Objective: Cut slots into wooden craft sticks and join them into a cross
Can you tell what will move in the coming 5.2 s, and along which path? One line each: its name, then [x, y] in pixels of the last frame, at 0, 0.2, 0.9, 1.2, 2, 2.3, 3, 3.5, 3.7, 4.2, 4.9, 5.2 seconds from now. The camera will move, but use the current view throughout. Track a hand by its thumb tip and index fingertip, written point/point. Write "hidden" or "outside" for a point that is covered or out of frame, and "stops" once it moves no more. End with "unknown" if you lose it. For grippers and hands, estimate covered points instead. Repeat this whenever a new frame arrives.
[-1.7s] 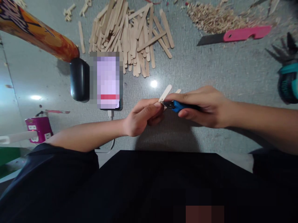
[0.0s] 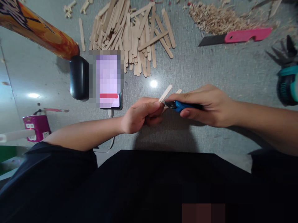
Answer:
left hand: [167, 101]/[146, 115] [169, 101]/[147, 115] [164, 96]/[150, 113] [166, 96]/[150, 113] [164, 96]/[148, 113] [163, 94]/[149, 112] [165, 97]/[148, 114] [167, 101]/[150, 117] [166, 101]/[151, 116] [165, 96]/[150, 113] stops
right hand: [179, 119]/[160, 107] [175, 118]/[161, 106] [176, 116]/[162, 103] [176, 115]/[162, 103] [183, 116]/[165, 113] [179, 117]/[164, 110] [178, 114]/[165, 113] [175, 117]/[161, 109] [176, 118]/[161, 105] [177, 120]/[163, 109] [177, 117]/[162, 104] [177, 117]/[162, 104]

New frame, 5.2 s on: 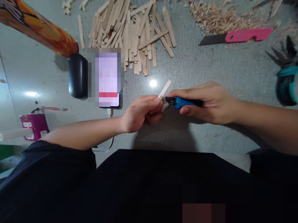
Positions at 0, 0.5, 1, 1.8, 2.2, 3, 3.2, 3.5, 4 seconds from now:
wooden craft stick: [161, 95] [160, 94] [159, 93] [162, 99] [164, 104] [162, 95] [163, 94] [163, 96] [159, 92]
left hand: [167, 97]/[148, 113] [165, 97]/[148, 112] [163, 94]/[149, 112] [165, 101]/[149, 117] [168, 109]/[152, 121] [163, 101]/[160, 116] [163, 102]/[161, 115] [167, 99]/[162, 115] [158, 96]/[153, 101]
right hand: [177, 116]/[162, 103] [178, 124]/[162, 109] [177, 117]/[162, 106] [180, 120]/[163, 109] [181, 123]/[163, 110] [182, 118]/[167, 109] [180, 116]/[167, 110] [182, 116]/[169, 109] [183, 112]/[170, 107]

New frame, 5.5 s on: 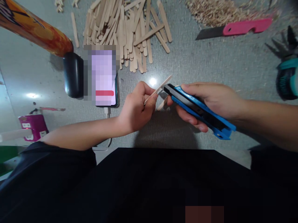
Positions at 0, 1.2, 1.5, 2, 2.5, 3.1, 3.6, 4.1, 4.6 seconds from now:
right hand: [176, 85]/[163, 103] [172, 85]/[164, 106] [173, 86]/[161, 105] [172, 89]/[166, 110] [174, 85]/[165, 106] [174, 86]/[168, 106] [174, 87]/[163, 104] [174, 86]/[164, 107] [173, 87]/[167, 107]

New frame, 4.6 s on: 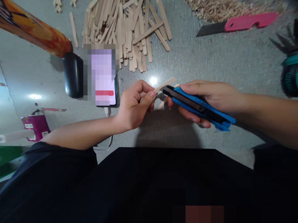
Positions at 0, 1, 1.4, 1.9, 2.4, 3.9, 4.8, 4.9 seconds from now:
blue utility knife: [197, 107] [195, 107] [195, 108] [194, 109] [190, 108] [191, 108] [195, 103] [193, 104]
left hand: [159, 92]/[152, 99] [159, 92]/[152, 94] [156, 95]/[148, 100] [161, 98]/[149, 99] [155, 92]/[150, 96] [154, 97]/[155, 96] [153, 93]/[151, 95] [154, 94]/[151, 95]
right hand: [173, 86]/[167, 106] [172, 86]/[168, 107] [172, 92]/[167, 109] [174, 93]/[165, 111] [174, 92]/[166, 106] [173, 90]/[166, 104] [182, 87]/[168, 104] [181, 85]/[168, 103]

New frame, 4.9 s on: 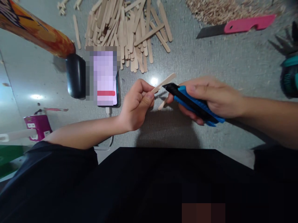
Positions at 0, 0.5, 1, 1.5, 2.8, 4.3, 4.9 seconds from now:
right hand: [181, 86]/[168, 104] [175, 90]/[167, 106] [179, 90]/[168, 107] [181, 87]/[169, 106] [177, 89]/[167, 104] [175, 89]/[167, 105] [176, 91]/[171, 107]

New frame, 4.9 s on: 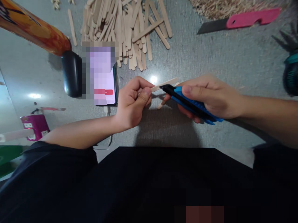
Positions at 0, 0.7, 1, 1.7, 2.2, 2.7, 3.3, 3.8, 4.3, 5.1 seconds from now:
blue utility knife: [191, 104] [191, 108] [191, 102] [193, 107] [191, 102] [191, 102] [192, 105] [192, 100] [199, 72] [187, 64]
wooden craft stick: [159, 86] [158, 90] [159, 90] [159, 93] [159, 89] [159, 90] [158, 88] [155, 80] [151, 91] [149, 85]
left hand: [154, 88]/[154, 95] [153, 87]/[154, 94] [153, 87]/[154, 95] [154, 87]/[154, 97] [153, 86]/[154, 93] [152, 86]/[154, 95] [152, 87]/[152, 94] [150, 83]/[148, 90] [148, 93]/[144, 101] [149, 93]/[143, 102]
right hand: [175, 89]/[171, 106] [171, 99]/[183, 115] [172, 95]/[189, 111] [168, 102]/[192, 114] [173, 93]/[192, 109] [172, 94]/[186, 110] [172, 100]/[189, 114] [176, 89]/[178, 102] [177, 85]/[187, 78] [179, 71]/[181, 57]

